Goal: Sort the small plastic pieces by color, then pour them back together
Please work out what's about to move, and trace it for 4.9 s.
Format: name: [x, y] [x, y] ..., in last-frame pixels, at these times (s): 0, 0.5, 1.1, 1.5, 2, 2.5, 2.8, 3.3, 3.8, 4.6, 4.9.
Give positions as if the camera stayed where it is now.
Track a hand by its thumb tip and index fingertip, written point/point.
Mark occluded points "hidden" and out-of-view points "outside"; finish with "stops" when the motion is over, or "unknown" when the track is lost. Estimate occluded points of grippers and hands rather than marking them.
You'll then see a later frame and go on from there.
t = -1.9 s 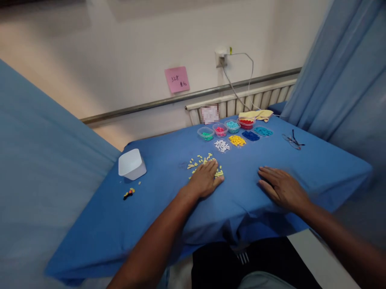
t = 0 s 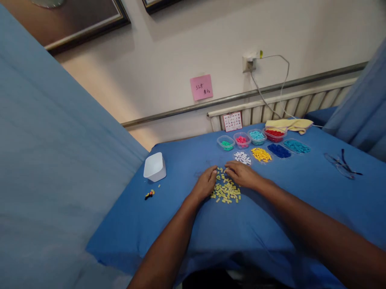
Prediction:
left hand: [215, 171]/[218, 167] [213, 162]/[218, 160] [206, 157]/[217, 159] [203, 158]/[217, 159] [206, 161]/[219, 161] [208, 162]/[220, 161] [206, 162]/[219, 162] [216, 170]/[220, 170] [213, 184]/[218, 184] [215, 167]/[217, 170] [214, 166]/[216, 169]
right hand: [226, 171]/[222, 169] [224, 175]/[217, 177] [233, 162]/[223, 162] [234, 161]/[223, 162] [233, 164]/[223, 166] [232, 164]/[223, 167] [233, 164]/[224, 168] [234, 167]/[226, 171] [233, 164]/[225, 168] [232, 165]/[227, 171] [245, 163]/[245, 160]

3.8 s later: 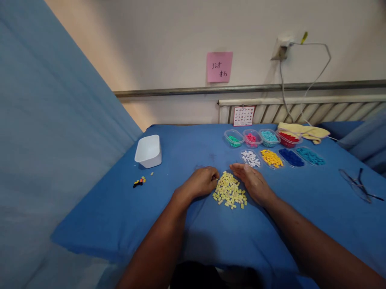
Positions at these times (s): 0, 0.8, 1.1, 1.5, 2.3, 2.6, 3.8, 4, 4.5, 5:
pile of pale yellow plastic pieces: [230, 190] [230, 190] [230, 190] [230, 190] [230, 190] [230, 190] [234, 181] [229, 182] [235, 185] [230, 182]
left hand: [214, 182]/[220, 183] [220, 164]/[221, 167] [219, 162]/[219, 166] [220, 162]/[220, 164] [218, 162]/[220, 167] [218, 162]/[220, 167] [239, 186]/[237, 175] [250, 199]/[247, 184] [235, 190]/[234, 177] [228, 183]/[218, 155]
right hand: [245, 164]/[231, 167] [244, 166]/[235, 171] [255, 164]/[254, 161] [254, 167]/[253, 165] [236, 144]/[235, 143] [262, 154]/[261, 151] [329, 196]/[323, 193] [332, 196]/[324, 193] [281, 196]/[273, 188] [238, 177]/[246, 152]

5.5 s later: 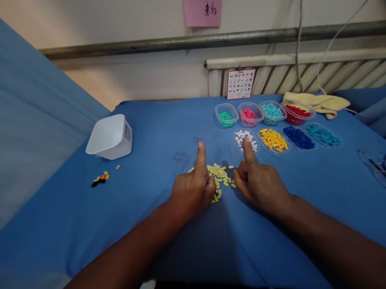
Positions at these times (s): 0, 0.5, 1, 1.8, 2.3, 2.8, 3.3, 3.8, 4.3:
pile of pale yellow plastic pieces: [217, 178] [217, 178] [217, 178] [217, 178] [217, 178] [214, 187] [213, 188] stops
left hand: [210, 178]/[200, 145] [212, 178]/[201, 144] [210, 178]/[201, 146] [211, 179]/[202, 147] [210, 174]/[204, 144] [204, 153]/[214, 145] [190, 142]/[205, 145] [199, 171]/[205, 167] [185, 176]/[180, 161]
right hand: [236, 171]/[246, 138] [236, 172]/[244, 138] [235, 171]/[245, 140] [234, 172]/[241, 140] [231, 172]/[229, 145] [233, 171]/[219, 163] [229, 167]/[218, 158] [233, 161]/[224, 157] [233, 170]/[222, 163]

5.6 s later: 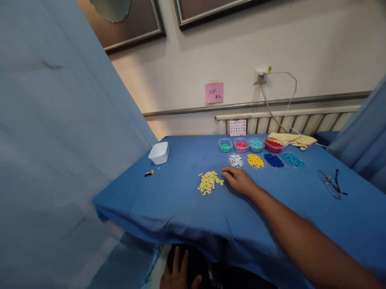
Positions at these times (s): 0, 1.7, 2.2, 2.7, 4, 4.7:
left hand: [195, 272]/[185, 249] [212, 191]/[215, 195] [217, 171]/[221, 169] [211, 159]/[220, 161] [208, 179]/[213, 179] [203, 188]/[212, 183]
right hand: [224, 174]/[220, 172] [223, 182]/[219, 180] [225, 176]/[221, 169] [222, 176]/[217, 171] [221, 181]/[216, 181] [216, 191]/[212, 191]

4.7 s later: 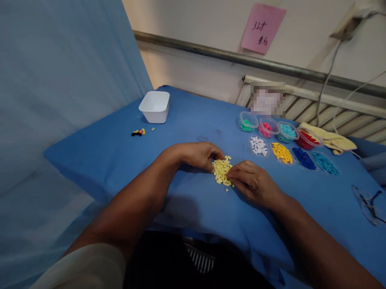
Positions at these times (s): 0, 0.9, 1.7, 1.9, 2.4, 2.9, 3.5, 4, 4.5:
pile of pale yellow plastic pieces: [222, 171] [222, 171] [231, 171] stops
small pale yellow plastic brick: hidden hidden [228, 163] [229, 163] [237, 161] [237, 161] [239, 160] [240, 158] [241, 156]
left hand: [212, 171]/[223, 167] [212, 166]/[219, 164] [226, 168]/[227, 165] [229, 167]/[230, 164] [240, 162]/[237, 160] [240, 162]/[236, 157] [241, 162]/[241, 157] [242, 162]/[243, 160] [243, 159]/[242, 157]
right hand: [231, 181]/[225, 179] [232, 178]/[227, 177] [233, 173]/[228, 172] [233, 172]/[228, 171] [236, 166]/[238, 162] [238, 164]/[236, 160] [238, 164]/[238, 162] [237, 163]/[240, 161] [240, 161]/[241, 157]

